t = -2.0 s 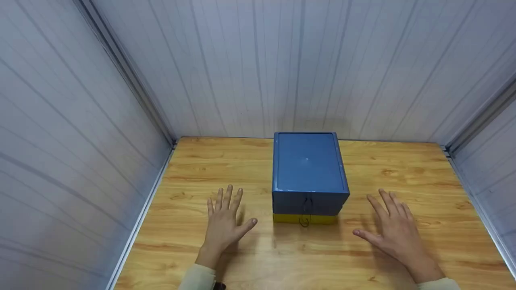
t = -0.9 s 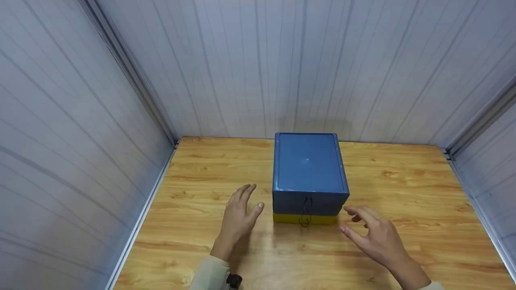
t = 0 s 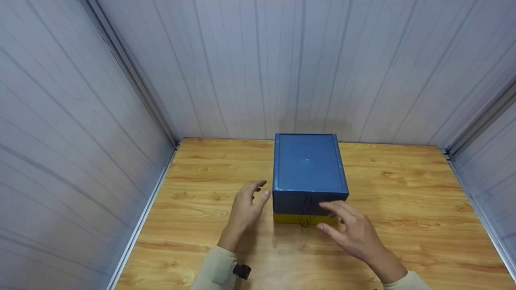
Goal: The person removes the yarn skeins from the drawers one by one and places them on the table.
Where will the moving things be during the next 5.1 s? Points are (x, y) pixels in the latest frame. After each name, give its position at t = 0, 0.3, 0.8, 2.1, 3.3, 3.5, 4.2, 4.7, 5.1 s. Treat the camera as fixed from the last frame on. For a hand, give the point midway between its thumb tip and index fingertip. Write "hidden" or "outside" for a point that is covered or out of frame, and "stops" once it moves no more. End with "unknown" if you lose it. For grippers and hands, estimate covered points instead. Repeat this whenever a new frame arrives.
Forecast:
blue plastic drawer with string pull: (310, 201) (310, 201) (310, 201) (310, 203) (311, 219) (311, 224) (313, 236) stops
left hand: (266, 184) (269, 180) (275, 176) stops
right hand: (316, 214) (310, 214) (304, 214) (305, 217) (307, 238) (307, 243) (311, 255) (312, 256) (319, 252)

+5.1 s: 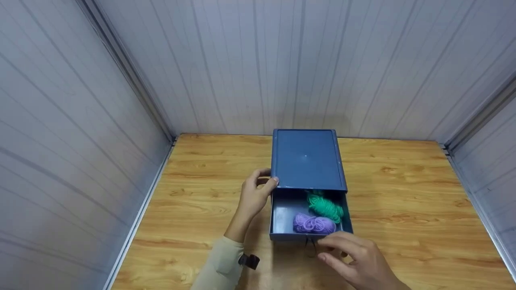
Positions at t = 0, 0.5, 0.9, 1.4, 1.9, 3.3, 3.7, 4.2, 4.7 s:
purple yarn skein: (314, 224) (314, 224) (314, 224) (314, 224) (313, 223) (336, 211) (362, 201) (375, 200) (373, 206)
right hand: (317, 249) (316, 231) (314, 222) (309, 221) (307, 221) (339, 202) (363, 192) (375, 191) (370, 198)

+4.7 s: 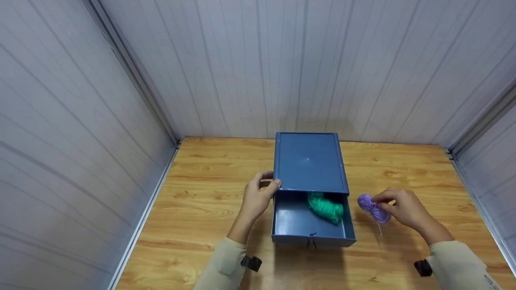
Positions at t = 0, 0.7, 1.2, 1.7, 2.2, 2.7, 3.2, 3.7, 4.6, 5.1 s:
green yarn skein: (326, 208) (326, 208) (326, 208) (326, 208) (326, 208) (326, 208) (326, 208) (326, 208) (320, 209) (315, 211)
right hand: (373, 201) (369, 208) (370, 206) (376, 198) (373, 195) (357, 198) (338, 205) (326, 209) (314, 211) (311, 214)

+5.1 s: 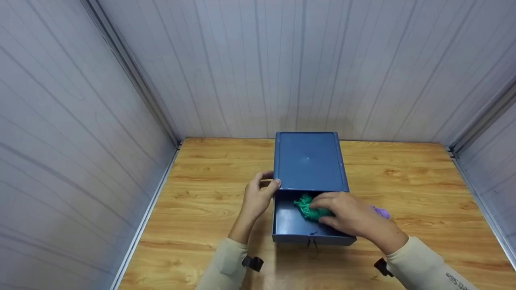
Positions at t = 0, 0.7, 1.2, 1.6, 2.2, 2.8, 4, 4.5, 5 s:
green yarn skein: (313, 209) (315, 209) (327, 200) (346, 193) (376, 184) (392, 193) (400, 210) (396, 210) (392, 210)
right hand: (311, 213) (311, 214) (326, 204) (345, 195) (374, 186) (387, 194) (398, 211) (396, 210) (389, 198)

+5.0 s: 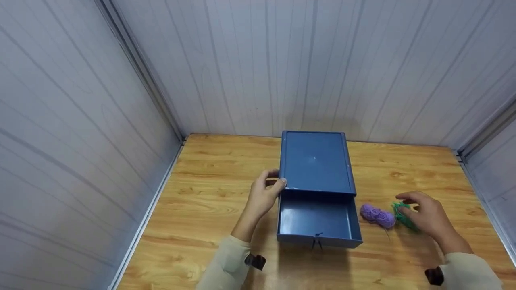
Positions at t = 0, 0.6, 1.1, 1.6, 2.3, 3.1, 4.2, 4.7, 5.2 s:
blue plastic drawer with string pull: (318, 238) (318, 238) (318, 238) (318, 238) (318, 238) (318, 238) (319, 226) (318, 211) (317, 204)
right hand: (395, 201) (383, 197) (370, 206) (362, 219) (336, 244) (317, 259) (317, 246) (313, 228) (313, 219)

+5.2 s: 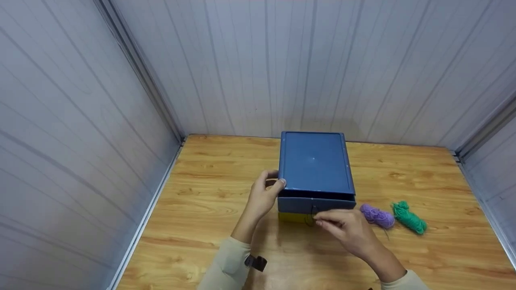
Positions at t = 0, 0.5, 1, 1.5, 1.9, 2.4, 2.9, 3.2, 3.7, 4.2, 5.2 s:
blue plastic drawer with string pull: hidden (311, 211) (311, 211) (311, 211) (311, 211) (311, 211) (313, 211) (313, 212) (313, 219) (314, 231) (314, 249)
right hand: (312, 219) (312, 211) (313, 209) (320, 217) (312, 223) (309, 223) (311, 222) (309, 225) (308, 233) (309, 246) (311, 269)

